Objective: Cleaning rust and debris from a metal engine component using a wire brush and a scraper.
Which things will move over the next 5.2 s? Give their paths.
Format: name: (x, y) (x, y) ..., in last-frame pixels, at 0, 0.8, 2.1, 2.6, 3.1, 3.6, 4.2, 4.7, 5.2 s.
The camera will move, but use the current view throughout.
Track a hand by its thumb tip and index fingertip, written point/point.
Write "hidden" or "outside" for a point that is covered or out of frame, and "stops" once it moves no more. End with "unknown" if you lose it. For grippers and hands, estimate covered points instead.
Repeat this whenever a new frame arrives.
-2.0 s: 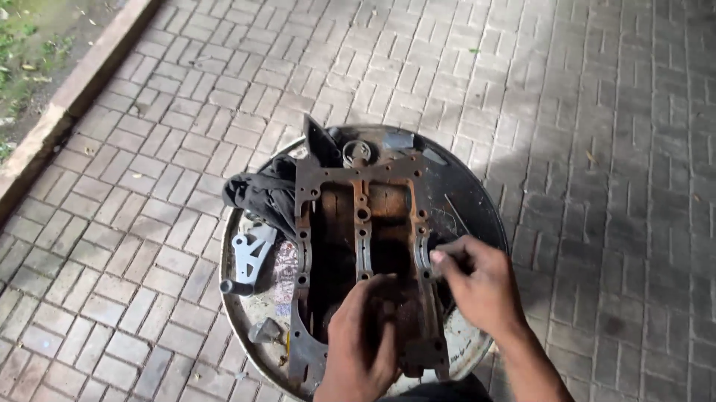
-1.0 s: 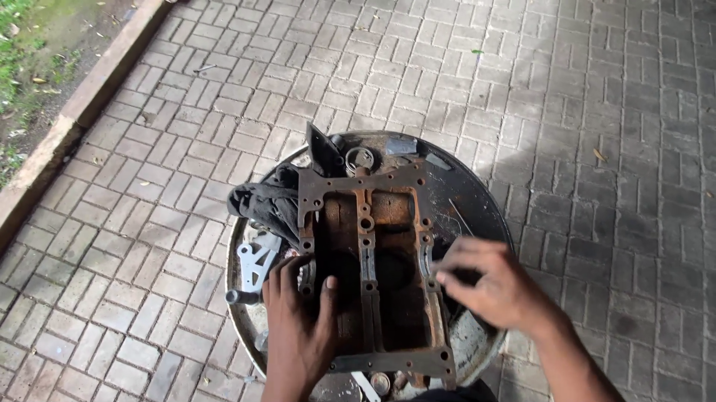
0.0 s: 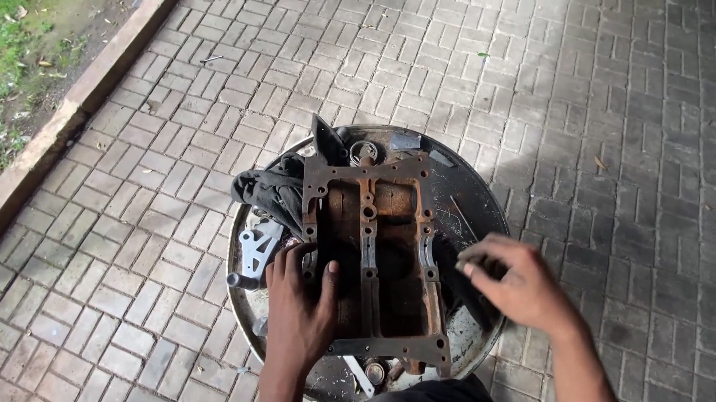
dark-handled wire brush: (461, 281) (494, 247) (495, 276) (441, 303) (484, 296) (400, 287) (377, 317) (377, 290) (370, 270)
left hand: (332, 266)/(294, 244) (335, 266)/(322, 252) unknown
right hand: (468, 272)/(461, 262) (523, 269)/(512, 263) (529, 254)/(525, 251) (482, 275)/(482, 293) (503, 232)/(513, 261) (428, 298)/(446, 297) (414, 338)/(424, 293) (412, 306)/(418, 265) (390, 287)/(411, 250)

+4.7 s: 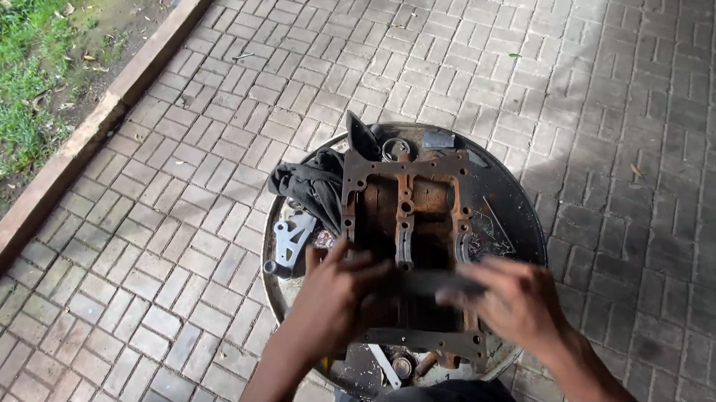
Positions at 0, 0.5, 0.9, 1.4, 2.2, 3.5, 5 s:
dark-handled wire brush: (423, 284) (414, 260) (417, 272) (432, 298) (414, 192) (484, 166) (555, 253)
left hand: (391, 296)/(397, 266) (388, 282)/(389, 255) (387, 287)/(380, 278) (406, 325)/(406, 309) (391, 205)/(391, 191) (365, 243)/(350, 214) (347, 252)/(362, 237)
right hand: (450, 304)/(455, 265) (428, 284)/(448, 250) (434, 289)/(457, 265) (452, 305)/(467, 290) (441, 197)/(465, 205) (519, 157)/(521, 205) (560, 263)/(523, 273)

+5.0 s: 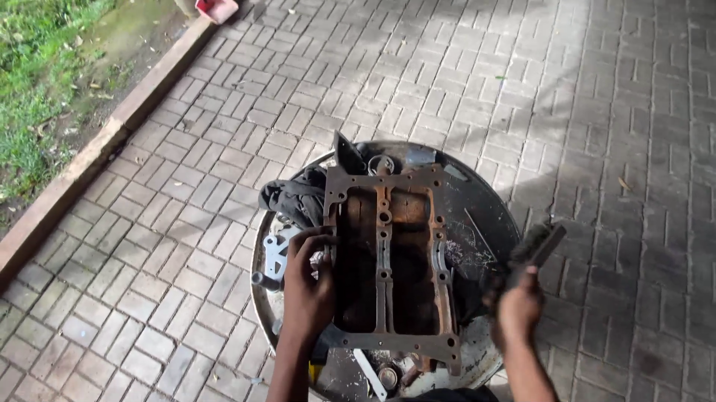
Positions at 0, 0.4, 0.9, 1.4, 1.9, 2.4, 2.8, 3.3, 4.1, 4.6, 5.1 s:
dark-handled wire brush: (530, 257) (471, 290) (466, 306) (464, 301) (464, 302) (468, 290) (470, 288) (481, 278) (494, 268) (499, 268) (476, 251)
right hand: (535, 267)/(501, 278) (471, 300)/(469, 329) (462, 328)/(460, 310) (462, 319)/(464, 303) (463, 319)/(465, 303) (462, 317)/(455, 329) (472, 301)/(457, 291) (487, 304)/(498, 289) (488, 293)/(476, 287) (491, 290)/(482, 277) (483, 285)/(472, 284)

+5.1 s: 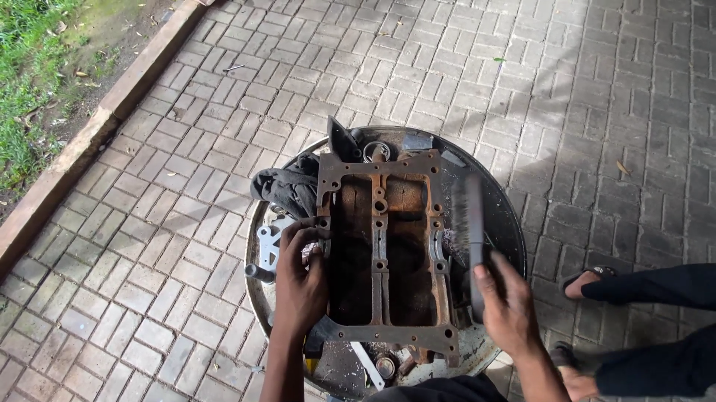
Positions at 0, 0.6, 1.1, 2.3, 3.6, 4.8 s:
dark-handled wire brush: (475, 240) (434, 244) (435, 228) (469, 219) (481, 319) (439, 267)
left hand: (316, 253)/(330, 240) (316, 254)/(331, 239) (316, 252)/(330, 240) (313, 252)/(330, 234) (321, 239)/(332, 228) (324, 270)/(329, 234)
right hand: (482, 276)/(471, 274) (461, 199)/(472, 231) (461, 182)/(468, 220) (498, 191)/(492, 220) (526, 312)/(471, 311) (471, 265)/(461, 299)

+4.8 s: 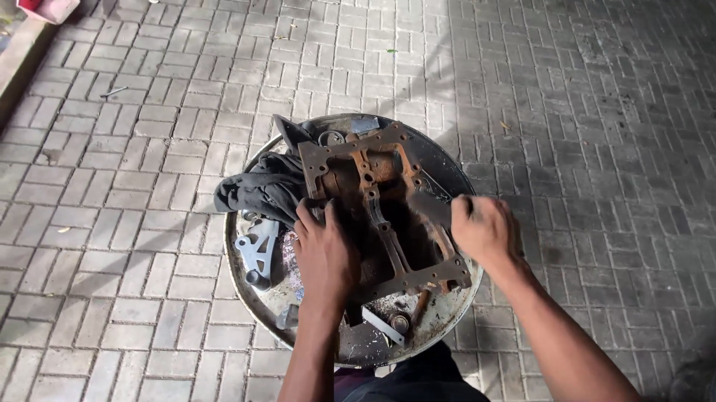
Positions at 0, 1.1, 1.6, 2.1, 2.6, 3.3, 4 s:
dark-handled wire brush: (436, 213) (460, 244) (431, 209) (419, 253) (424, 251) (428, 257) (319, 267)
left hand: (336, 249)/(330, 215) (335, 229)/(343, 204) (344, 225)/(323, 205) (414, 269)/(402, 241) (385, 277)/(379, 246) (401, 279)/(391, 263) (333, 264)/(308, 253)
right hand: (462, 202)/(460, 233) (472, 232)/(477, 258) (434, 185)/(436, 209) (429, 255)/(423, 254) (456, 257)/(440, 247) (466, 252)/(443, 259) (368, 328)/(358, 277)

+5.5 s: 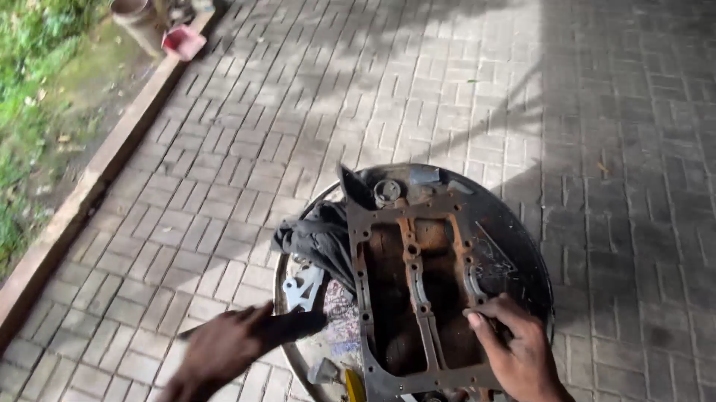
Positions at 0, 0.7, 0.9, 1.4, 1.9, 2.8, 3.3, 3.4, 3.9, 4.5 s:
dark-handled wire brush: (268, 329) (262, 302) (315, 269) (297, 247) (322, 251) (322, 301) (306, 296) (322, 301) (313, 296) (313, 293)
left hand: (264, 330)/(272, 301) (270, 311)/(273, 275) (329, 285)/(325, 249) (301, 270)/(299, 236) (319, 273)/(322, 238) (334, 322)/(332, 288) (323, 309)/(330, 286) (335, 319)/(343, 285) (322, 311)/(326, 273) (331, 304)/(342, 278)

